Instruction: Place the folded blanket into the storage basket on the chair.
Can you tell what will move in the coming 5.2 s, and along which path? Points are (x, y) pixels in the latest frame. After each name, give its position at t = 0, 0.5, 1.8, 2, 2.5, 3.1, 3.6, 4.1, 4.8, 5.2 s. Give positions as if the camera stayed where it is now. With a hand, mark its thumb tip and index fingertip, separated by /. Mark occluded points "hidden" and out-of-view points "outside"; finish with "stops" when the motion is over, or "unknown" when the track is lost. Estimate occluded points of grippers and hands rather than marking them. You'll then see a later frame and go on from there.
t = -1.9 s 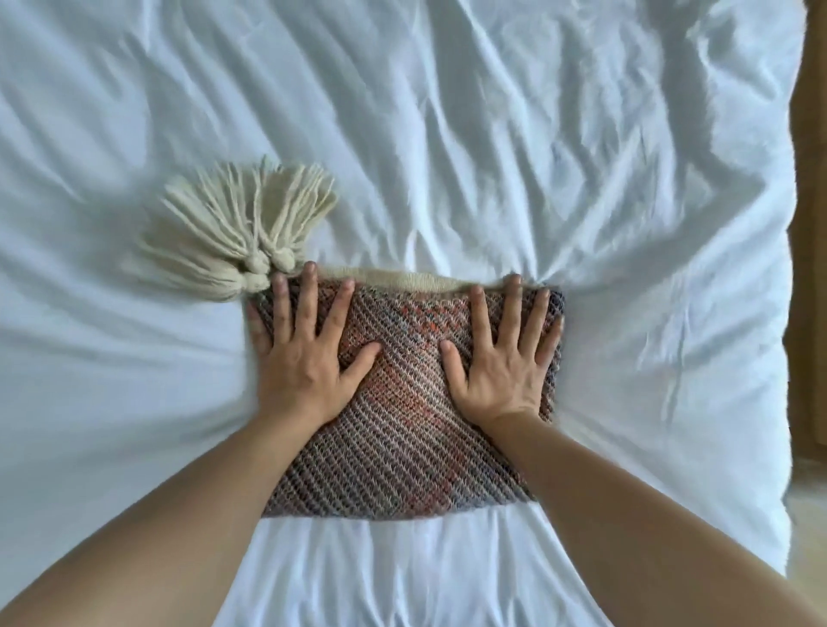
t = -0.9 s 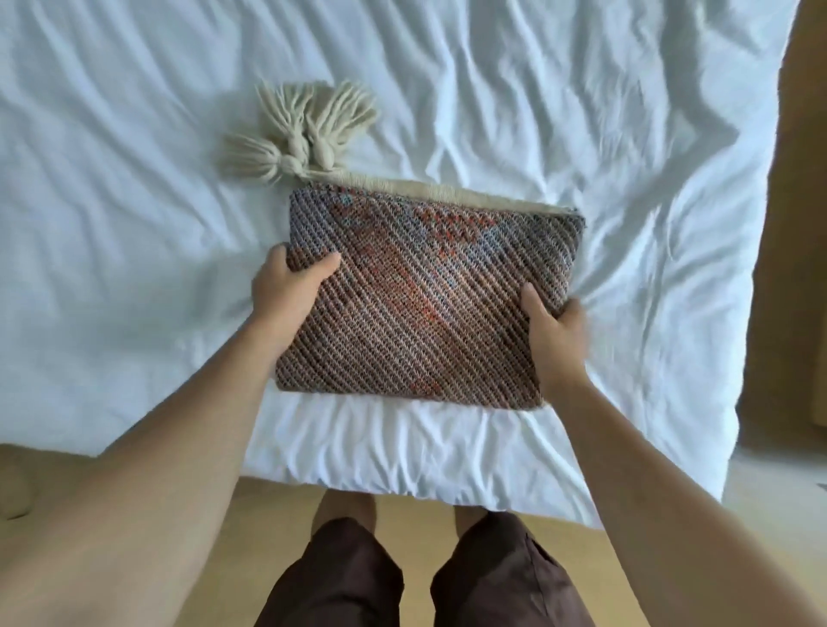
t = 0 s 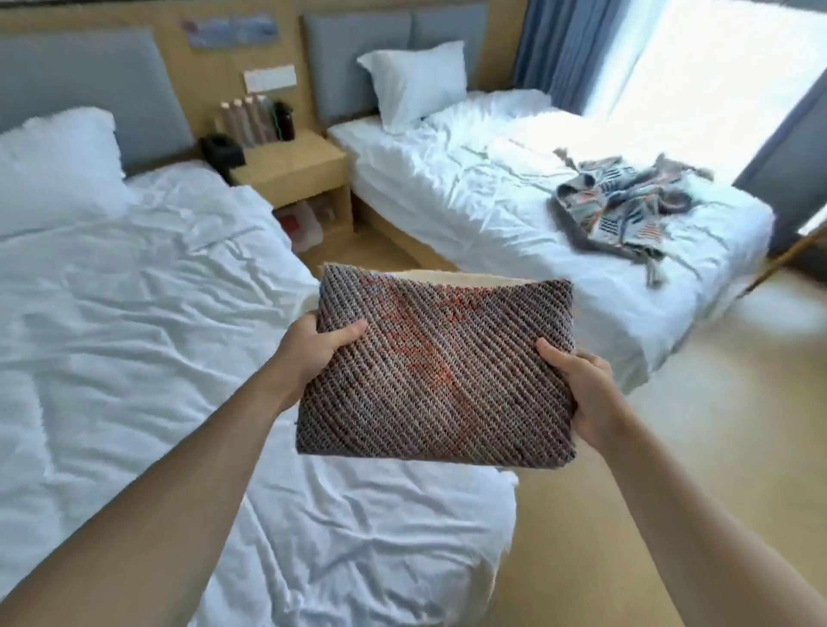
folded brown knit blanket with tassels: (437, 370) outside outside outside outside outside outside outside outside outside
left hand: (367, 325)/(355, 320) outside outside outside outside outside outside outside outside outside
right hand: (535, 351)/(533, 355) outside outside outside outside outside outside outside outside outside

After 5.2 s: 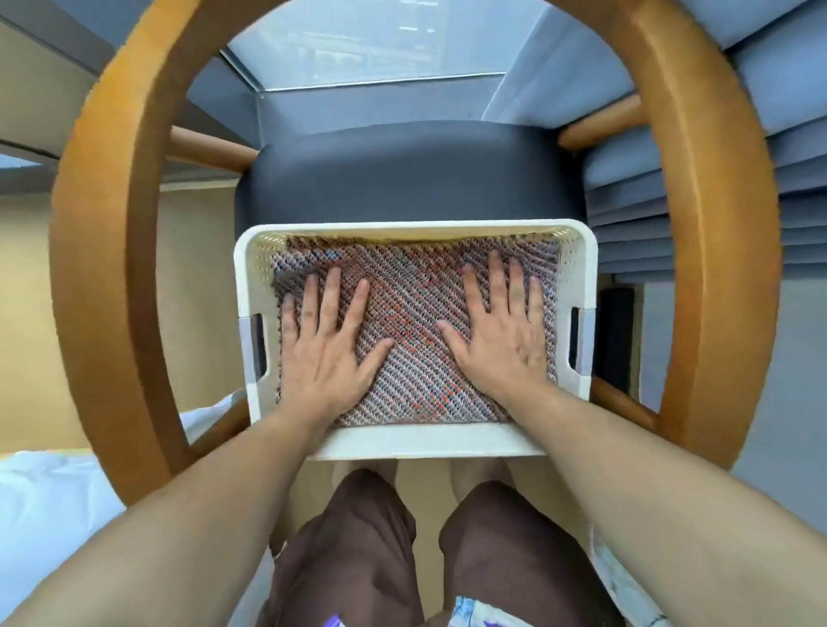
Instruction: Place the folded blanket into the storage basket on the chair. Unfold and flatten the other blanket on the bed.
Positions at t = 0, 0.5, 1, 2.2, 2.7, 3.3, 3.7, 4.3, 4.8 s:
folded brown knit blanket with tassels: (416, 331) (415, 326) (384, 401) hidden hidden hidden hidden hidden hidden
left hand: (386, 339)/(356, 279) (394, 330)/(364, 274) (280, 387)/(260, 323) outside outside outside outside outside outside
right hand: (443, 318)/(473, 261) (439, 313)/(470, 262) (410, 404)/(449, 322) outside outside outside outside outside outside

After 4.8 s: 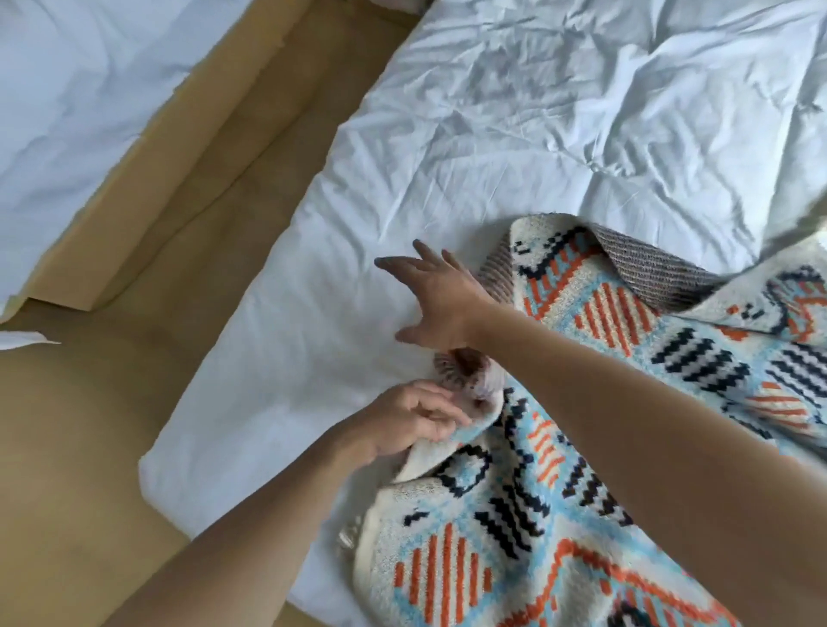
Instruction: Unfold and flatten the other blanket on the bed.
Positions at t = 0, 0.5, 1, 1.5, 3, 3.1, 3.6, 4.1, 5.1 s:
geometric patterned knit blanket with tassels: (633, 472) (660, 438) (631, 400) (656, 408) (602, 420) (633, 439) (749, 497) (744, 486) (625, 434)
left hand: (451, 431)/(466, 421) (427, 453)/(426, 440) (342, 243)/(349, 288) (392, 488)/(387, 479) outside/(712, 569) outside/(747, 575) outside/(820, 557) outside/(806, 520) (816, 483)/(792, 437)
right hand: (399, 334)/(380, 261) (488, 384)/(479, 354) (477, 106)/(502, 19) (615, 536)/(653, 567) outside outside outside outside outside

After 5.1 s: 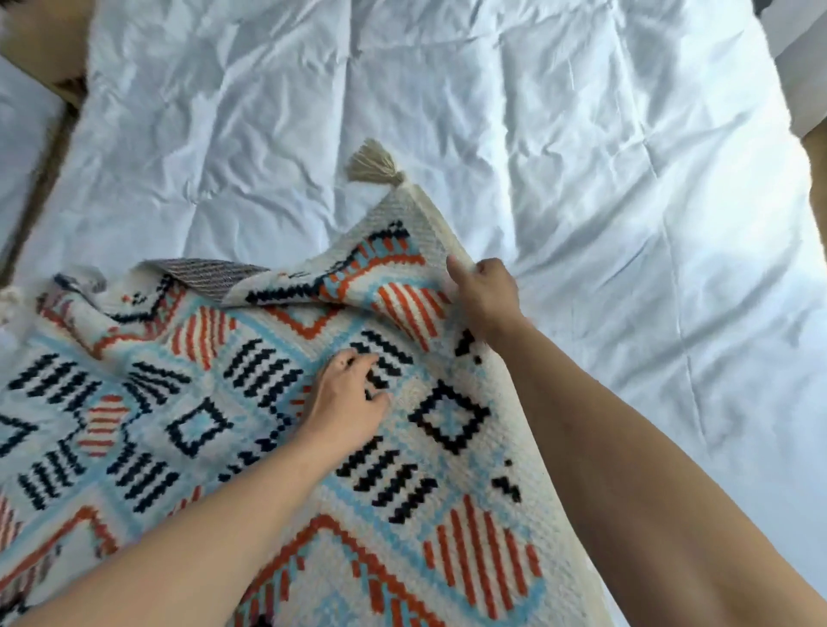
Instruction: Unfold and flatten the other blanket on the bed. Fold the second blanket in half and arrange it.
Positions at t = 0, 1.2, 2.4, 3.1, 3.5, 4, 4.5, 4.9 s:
geometric patterned knit blanket with tassels: (200, 427) (293, 382) (212, 442) (74, 440) (91, 439) (30, 439) (53, 435) (117, 408)
left hand: (388, 384)/(373, 349) (437, 326)/(413, 291) outside/(252, 626) outside outside outside outside (14, 463)/(9, 465)
right hand: (451, 255)/(466, 282) (574, 383)/(579, 425) outside outside (32, 291)/(53, 287) outside/(14, 401) outside/(10, 382) (33, 299)/(72, 288)

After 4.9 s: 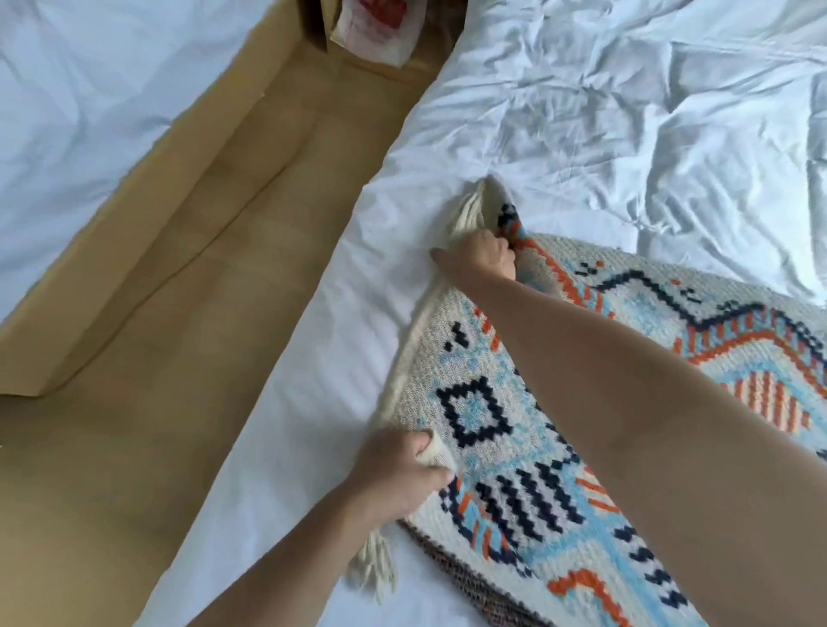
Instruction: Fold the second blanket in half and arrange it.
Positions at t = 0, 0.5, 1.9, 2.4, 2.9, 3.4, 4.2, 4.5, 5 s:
geometric patterned knit blanket with tassels: (659, 478) outside outside outside outside outside outside outside outside
left hand: (447, 474)/(431, 472) outside/(679, 568) outside outside outside outside outside outside outside
right hand: (437, 248)/(468, 252) (706, 239)/(707, 239) outside outside outside outside outside outside outside

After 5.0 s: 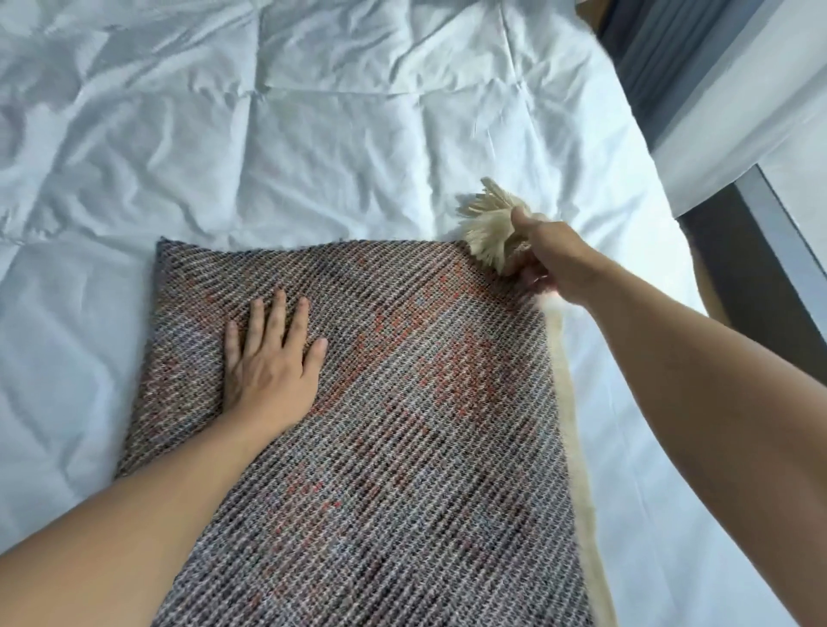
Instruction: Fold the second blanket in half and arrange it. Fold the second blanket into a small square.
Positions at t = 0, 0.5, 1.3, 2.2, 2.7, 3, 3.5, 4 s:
geometric patterned knit blanket with tassels: (368, 459) (356, 514) outside hidden (318, 542) (340, 459) (346, 449) outside
left hand: (320, 335)/(297, 292) (277, 457)/(257, 412) outside unknown
right hand: (514, 206)/(500, 249) (532, 485)/(561, 451) outside unknown

